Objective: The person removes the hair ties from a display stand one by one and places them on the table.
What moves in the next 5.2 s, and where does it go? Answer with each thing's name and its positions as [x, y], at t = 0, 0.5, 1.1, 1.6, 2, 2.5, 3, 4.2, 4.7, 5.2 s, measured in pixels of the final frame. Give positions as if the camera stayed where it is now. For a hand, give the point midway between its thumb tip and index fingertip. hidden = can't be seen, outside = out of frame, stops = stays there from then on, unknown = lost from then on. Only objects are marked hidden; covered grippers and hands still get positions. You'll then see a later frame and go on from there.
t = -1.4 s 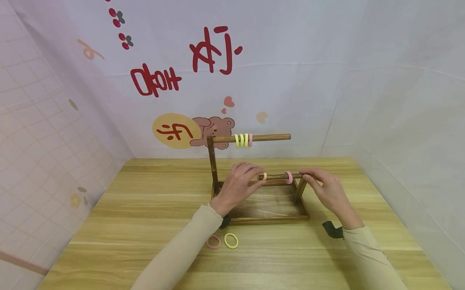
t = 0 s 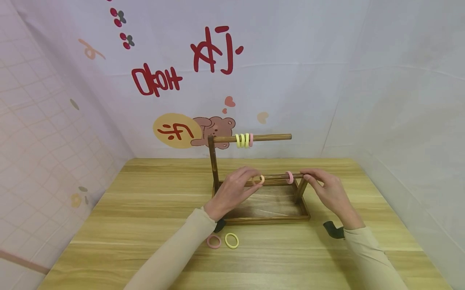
pale orange hair tie: [262, 180] [258, 185] [254, 194] [254, 200] [252, 206] [252, 217] [253, 229] [248, 240] stops
left hand: [263, 181] [262, 188] [258, 197] [257, 202] [255, 209] [256, 221] [255, 232] [251, 244] [251, 246] [253, 242]

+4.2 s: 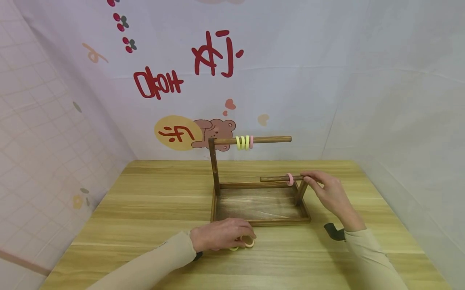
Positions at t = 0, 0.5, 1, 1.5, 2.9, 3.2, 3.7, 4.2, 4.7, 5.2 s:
left hand: [251, 246] [251, 247] [253, 244] [259, 226] [280, 185] [289, 183] stops

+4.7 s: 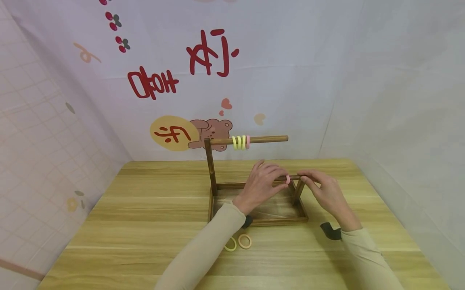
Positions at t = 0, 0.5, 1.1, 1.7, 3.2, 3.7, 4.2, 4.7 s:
pink hair tie: [288, 180] [285, 178] [282, 177] [280, 178] [270, 178] [267, 178] [266, 178] [263, 178]
left hand: [289, 182] [288, 181] [284, 179] [282, 180] [272, 180] [270, 180] [268, 180] [266, 180]

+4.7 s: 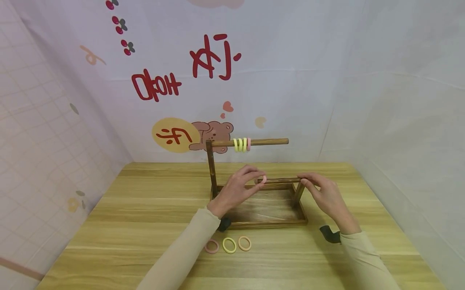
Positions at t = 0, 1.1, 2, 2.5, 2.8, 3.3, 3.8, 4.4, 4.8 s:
pink hair tie: [264, 180] [259, 184] [257, 193] [257, 203] [257, 213] [258, 226] [257, 237] [259, 245] [259, 245]
left hand: [266, 182] [260, 185] [260, 196] [260, 208] [260, 216] [260, 231] [261, 241] [262, 246] [262, 249]

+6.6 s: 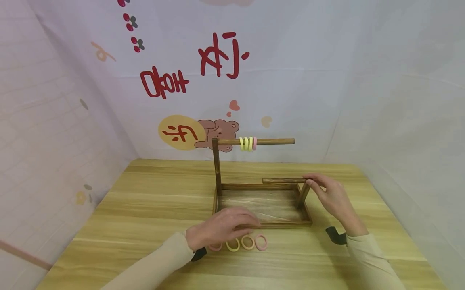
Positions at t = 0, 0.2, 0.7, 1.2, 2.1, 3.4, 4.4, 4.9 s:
left hand: [257, 232] [255, 224] [246, 197] [227, 168] [218, 143] stops
right hand: [309, 180] [308, 180] [308, 180] [308, 180] [308, 181] [259, 145] [253, 143] [254, 144]

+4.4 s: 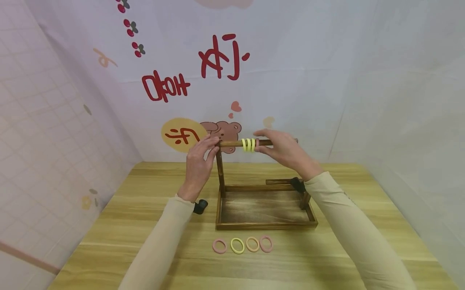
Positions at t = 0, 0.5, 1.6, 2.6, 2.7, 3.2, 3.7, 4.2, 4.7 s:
pink hair tie: [257, 144] [258, 144] [260, 143] [263, 143] [264, 143] [268, 142] [271, 143] [274, 143] [276, 143]
right hand: [255, 143] [256, 145] [259, 144] [262, 144] [262, 144] [265, 144] [269, 143] [271, 144] [274, 144]

